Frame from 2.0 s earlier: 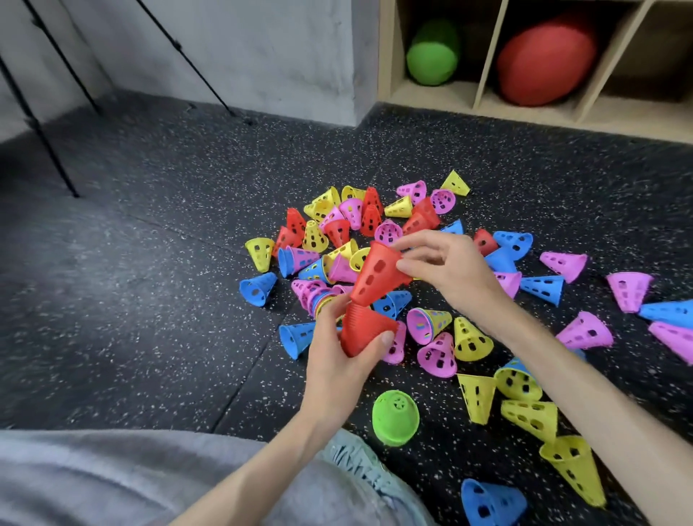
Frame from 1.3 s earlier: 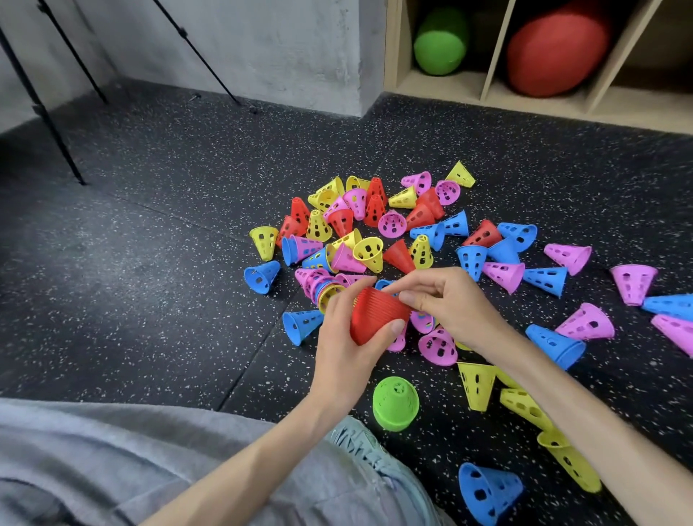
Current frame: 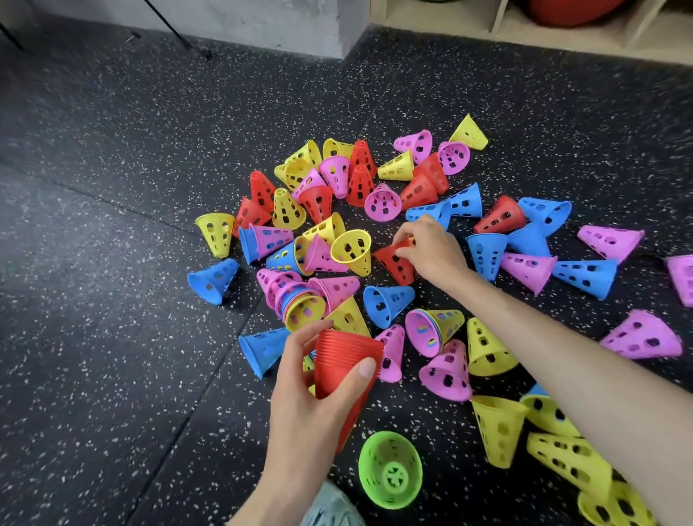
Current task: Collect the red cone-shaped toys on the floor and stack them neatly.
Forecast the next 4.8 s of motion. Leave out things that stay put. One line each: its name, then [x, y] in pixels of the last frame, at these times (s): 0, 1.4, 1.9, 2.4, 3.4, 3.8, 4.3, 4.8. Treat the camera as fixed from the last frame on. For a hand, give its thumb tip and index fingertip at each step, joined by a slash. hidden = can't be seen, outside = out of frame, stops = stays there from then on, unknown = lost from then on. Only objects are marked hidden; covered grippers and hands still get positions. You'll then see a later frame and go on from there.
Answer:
stack of red cones: [344, 375] [415, 417] [401, 391] [396, 373] [404, 385] [408, 442] [496, 506] [561, 416]
red perforated cone: [501, 216] [501, 216] [501, 216] [499, 216] [435, 334] hidden hidden hidden
left hand: [379, 376]/[341, 332] [466, 445]/[431, 362] [437, 414]/[408, 347] [435, 413]/[390, 333] [452, 419]/[401, 334] [465, 480]/[404, 360] outside/[514, 431] outside/[542, 251]
right hand: [396, 248]/[395, 244] [455, 392]/[444, 399] [497, 285]/[485, 279] [499, 214]/[490, 198] [457, 342]/[439, 320] [431, 471]/[431, 416] outside/[500, 426] [566, 459]/[650, 265]

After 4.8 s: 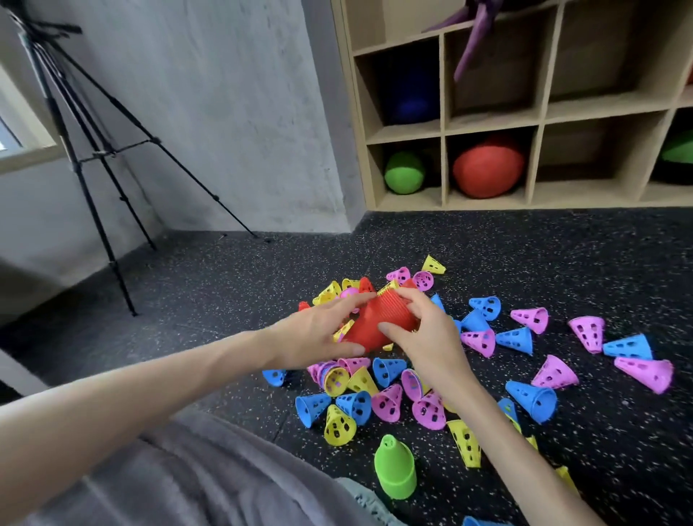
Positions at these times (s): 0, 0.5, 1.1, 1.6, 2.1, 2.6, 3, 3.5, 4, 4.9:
stack of red cones: [381, 319] [386, 290] [383, 303] [384, 302] [380, 276] [369, 264] [365, 262] [379, 284] [380, 290] [367, 293]
red perforated cone: [299, 327] [299, 327] [299, 327] [307, 324] [306, 309] [344, 268] [346, 269] hidden hidden hidden
red perforated cone: [340, 315] [340, 315] [340, 315] [340, 315] [340, 315] [340, 315] [340, 315] [340, 315] [343, 319] [351, 302]
left hand: [367, 349]/[375, 290] [344, 295]/[349, 280] [304, 315]/[306, 308] [308, 321]/[311, 318] [310, 307]/[306, 309] [348, 272]/[350, 273] [360, 266]/[350, 247] [349, 302]/[345, 291] [338, 312]/[342, 309] [354, 291]/[358, 287]
right hand: [380, 324]/[390, 289] [387, 293]/[400, 268] [382, 306]/[394, 288] [384, 312]/[390, 292] [383, 276]/[389, 260] [371, 268]/[377, 248] [366, 268]/[370, 249] [380, 291]/[390, 267] [382, 296]/[393, 273] [366, 301]/[371, 279]

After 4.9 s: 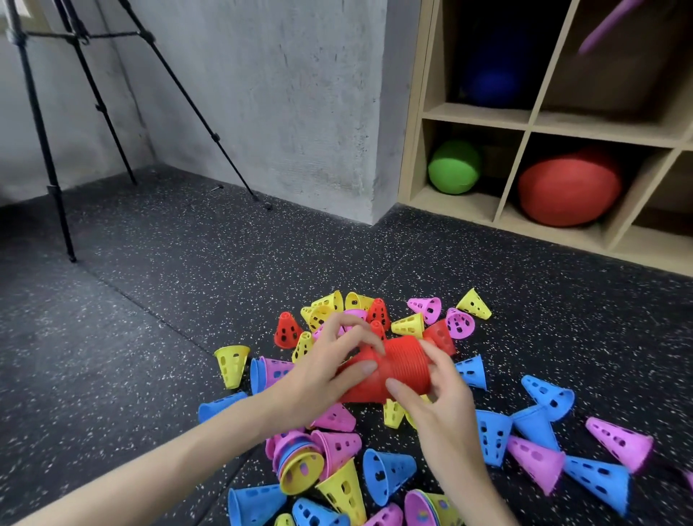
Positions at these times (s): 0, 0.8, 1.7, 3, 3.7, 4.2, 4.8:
stack of red cones: [394, 369] [381, 372] [408, 361] [482, 353] [492, 387] [495, 397] [487, 389]
red perforated cone: [287, 331] hidden [302, 307] hidden hidden hidden hidden
red perforated cone: [376, 330] [376, 330] [376, 330] [376, 330] [376, 330] [371, 351] [412, 358]
left hand: [372, 361]/[382, 356] [320, 319]/[319, 310] [292, 312]/[288, 295] [403, 339]/[408, 327] [378, 345]/[387, 322] [373, 335]/[377, 332] [394, 357]/[402, 346]
right hand: [389, 385]/[407, 343] [372, 398]/[397, 355] [400, 379]/[431, 342] [481, 368]/[524, 342] [494, 393]/[524, 389] [495, 401]/[526, 400] [483, 394]/[518, 387]

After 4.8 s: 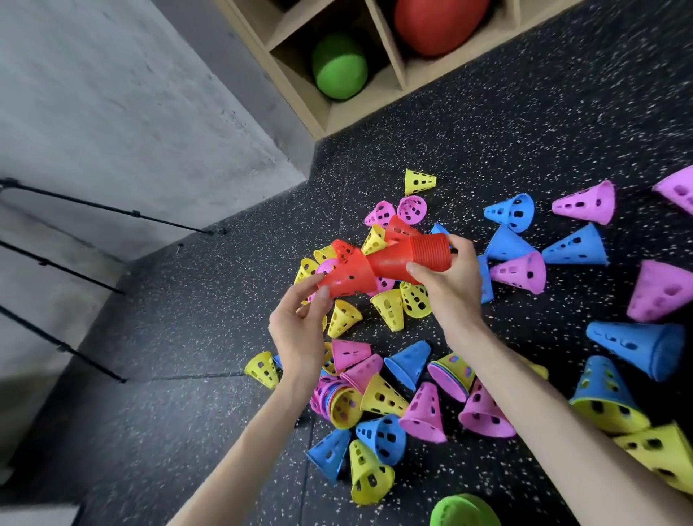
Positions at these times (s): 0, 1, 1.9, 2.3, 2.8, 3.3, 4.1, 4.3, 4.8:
stack of red cones: [413, 257] [455, 260] [474, 265] [473, 253] [434, 268] [402, 277] [403, 240] [406, 244] [397, 239]
red perforated cone: [396, 251] [396, 251] [408, 260] [401, 260] [387, 280] hidden hidden hidden hidden
left hand: [323, 289]/[323, 277] [385, 250]/[382, 239] [403, 274]/[400, 263] [421, 275]/[396, 250] [402, 294]/[384, 255] [395, 303]/[378, 262] [339, 262]/[330, 240] [342, 262]/[329, 242] [341, 255]/[344, 235]
right hand: [408, 264]/[438, 237] [457, 260]/[494, 242] [472, 266]/[508, 252] [471, 256]/[508, 236] [426, 275]/[459, 243] [400, 282]/[422, 246] [401, 244]/[421, 215] [404, 251]/[421, 219] [395, 243]/[412, 212]

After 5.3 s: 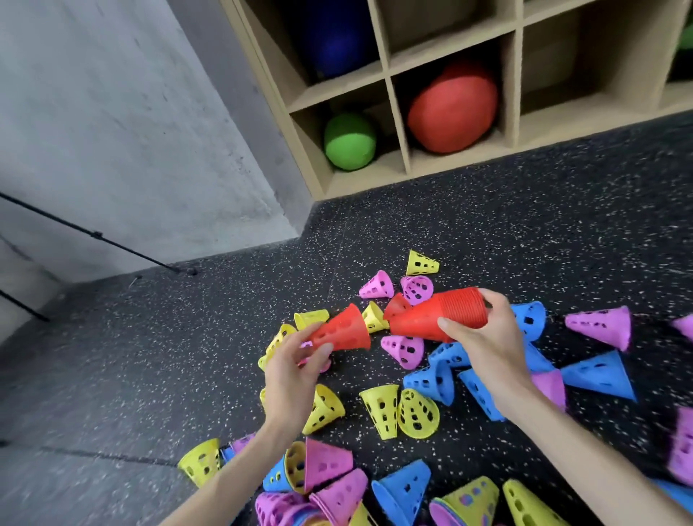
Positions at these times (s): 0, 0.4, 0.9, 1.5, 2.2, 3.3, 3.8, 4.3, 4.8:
stack of red cones: [441, 314] [436, 324] [469, 309] [473, 312] [487, 289] hidden hidden outside outside
red perforated cone: [343, 330] [401, 331] hidden hidden hidden hidden hidden hidden hidden
red perforated cone: [397, 307] [397, 307] [397, 307] [412, 321] [421, 324] hidden hidden hidden hidden
left hand: [327, 345]/[322, 325] [395, 345]/[385, 318] [398, 303]/[401, 300] [390, 327]/[405, 326] [403, 321]/[405, 308] unknown
right hand: [440, 320]/[466, 290] [446, 325]/[464, 294] [471, 313]/[502, 284] [476, 316]/[507, 286] [486, 294]/[521, 265] unknown

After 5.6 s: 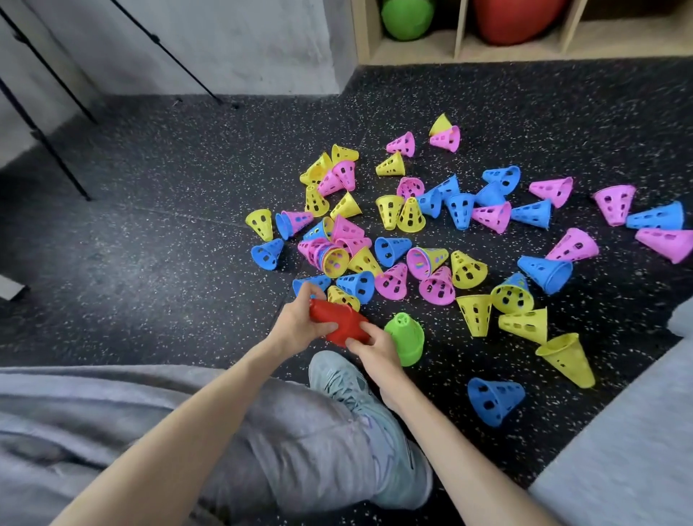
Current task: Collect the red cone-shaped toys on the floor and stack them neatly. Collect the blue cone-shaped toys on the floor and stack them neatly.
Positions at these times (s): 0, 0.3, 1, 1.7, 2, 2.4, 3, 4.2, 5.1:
blue perforated cone: [494, 399] [494, 399] [494, 399] [502, 403] [495, 397] [510, 361] [526, 350] [401, 283] [428, 295]
blue perforated cone: [546, 272] [546, 272] [546, 272] [546, 272] [546, 272] [546, 272] [546, 272] [543, 270] [503, 285]
left hand: [334, 327]/[320, 301] [346, 326]/[333, 301] [363, 304]/[350, 273] [520, 408]/[507, 360] [510, 421]/[488, 380] [525, 390]/[495, 356] [563, 392]/[549, 303] [417, 286]/[391, 266] [442, 302]/[425, 276]
right hand: [348, 343]/[345, 326] [348, 343]/[346, 324] [369, 324]/[365, 307] [547, 367]/[532, 359] [529, 404]/[516, 391] [537, 373]/[546, 356] [542, 361]/[533, 332] [546, 274]/[548, 259] [538, 290]/[547, 244]

